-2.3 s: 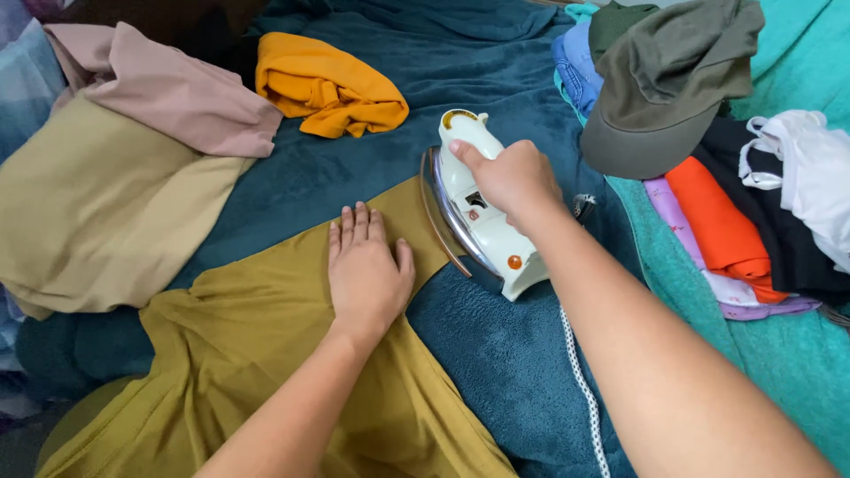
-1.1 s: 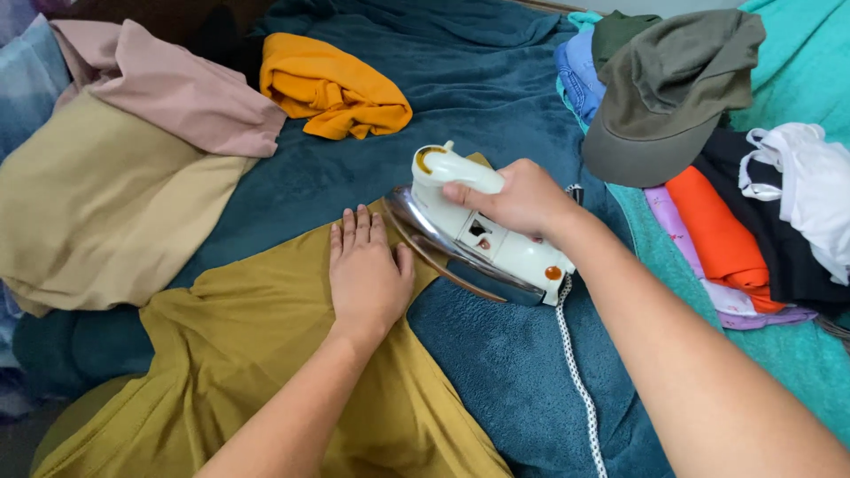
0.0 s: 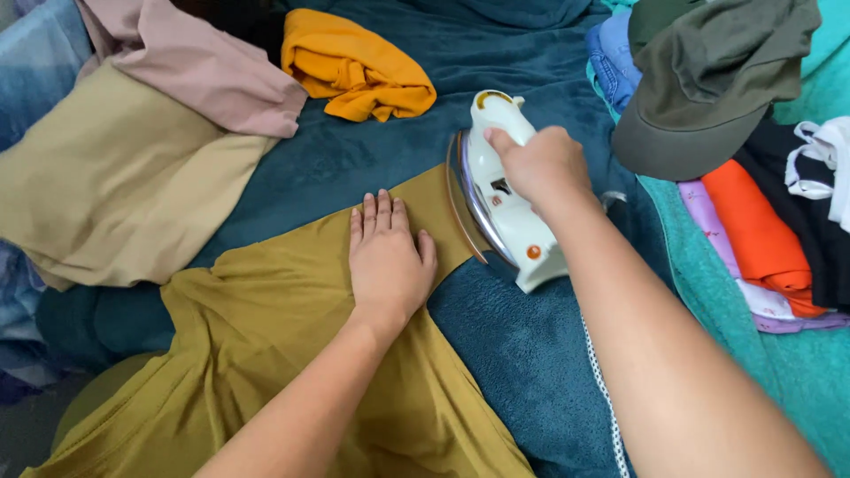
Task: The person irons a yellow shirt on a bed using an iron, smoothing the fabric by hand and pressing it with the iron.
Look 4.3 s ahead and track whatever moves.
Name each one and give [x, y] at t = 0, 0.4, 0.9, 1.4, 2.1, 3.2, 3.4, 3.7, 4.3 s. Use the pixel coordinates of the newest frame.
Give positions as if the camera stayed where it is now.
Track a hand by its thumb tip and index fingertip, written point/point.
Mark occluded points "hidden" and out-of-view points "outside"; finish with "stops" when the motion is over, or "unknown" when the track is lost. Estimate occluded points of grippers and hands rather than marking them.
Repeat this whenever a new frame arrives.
white clothes iron: [505, 197] [514, 187] [540, 212] [547, 201] [565, 208] [533, 201] [531, 199] [523, 207] [510, 206]
right hand: [485, 132]/[524, 165] [497, 125]/[533, 155] [525, 152]/[565, 186] [533, 141]/[569, 179] [559, 145]/[585, 192] [505, 151]/[544, 190] [503, 139]/[547, 182] [495, 164]/[545, 199] [477, 148]/[524, 192]

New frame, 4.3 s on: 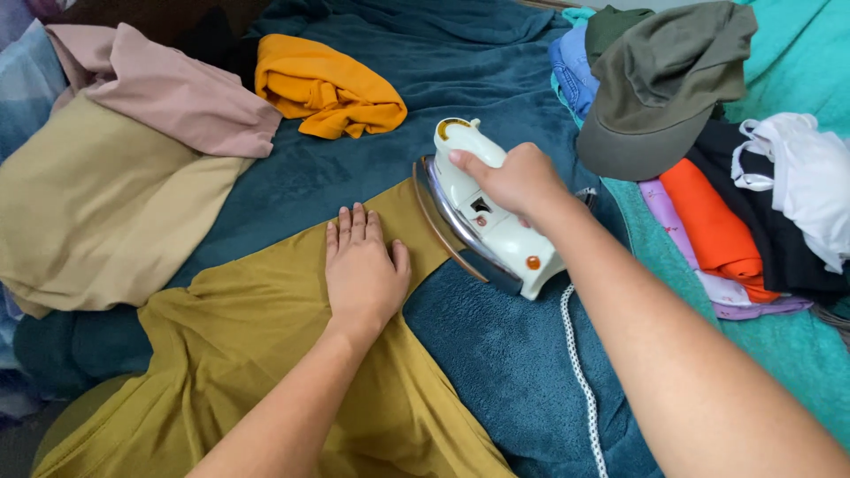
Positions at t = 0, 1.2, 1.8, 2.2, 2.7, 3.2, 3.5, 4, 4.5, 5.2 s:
white clothes iron: [485, 212] [471, 225] [438, 233] [411, 244] [377, 253] [350, 251] [339, 257] [347, 255] [391, 253] [430, 248]
left hand: [395, 241]/[366, 212] [384, 250]/[359, 209] [327, 295]/[278, 253] [327, 296]/[243, 252] [305, 306]/[205, 257] [299, 313]/[194, 274] [295, 316]/[190, 275] [290, 317]/[214, 268] [292, 314]/[232, 261] [311, 309]/[259, 258]
right hand: [451, 159]/[499, 199] [433, 173]/[483, 203] [399, 198]/[444, 215] [368, 220]/[396, 221] [327, 237]/[375, 235] [292, 227]/[361, 238] [286, 253]/[331, 241] [293, 243]/[346, 234] [342, 213]/[397, 238] [392, 202]/[432, 225]

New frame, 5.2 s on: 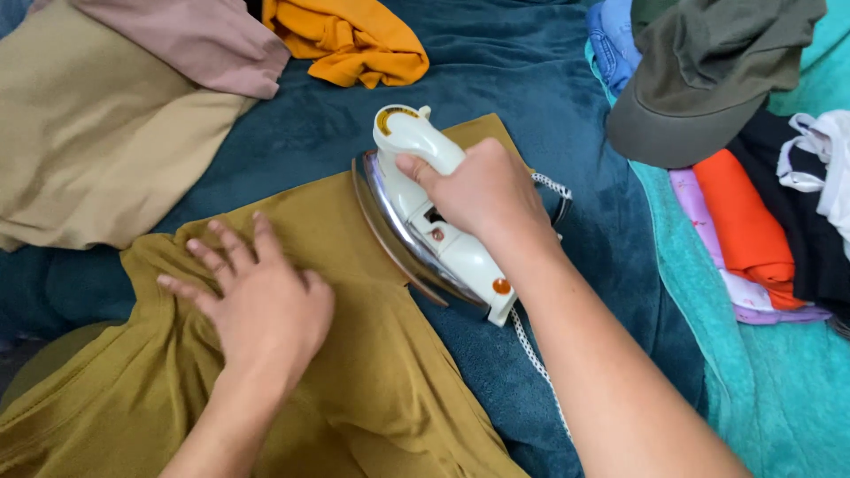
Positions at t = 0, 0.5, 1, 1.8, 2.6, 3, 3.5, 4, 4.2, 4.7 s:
white clothes iron: [438, 220] [447, 206] [450, 185] [478, 197] [512, 201] [513, 153] [547, 191] [535, 171] [535, 157] [531, 167]
left hand: [306, 273]/[253, 214] [376, 226]/[350, 185] stops
right hand: [401, 166]/[443, 195] [412, 147]/[463, 178] [421, 125]/[469, 151] [452, 139]/[504, 173] [497, 138]/[542, 171] [498, 91]/[525, 126] [538, 136]/[585, 162] [513, 114]/[562, 161] [518, 86]/[556, 132] [516, 99]/[557, 154]

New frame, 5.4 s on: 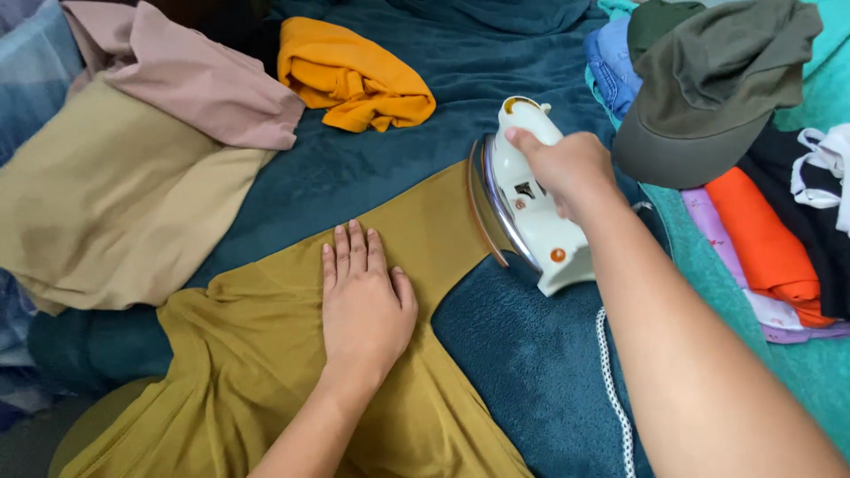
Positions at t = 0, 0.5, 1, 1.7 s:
white clothes iron: [529, 198] [524, 226] [511, 212] [499, 240]
right hand: [508, 132]/[544, 181] [503, 163]/[546, 210] [483, 149]/[526, 198] [471, 177]/[515, 228]

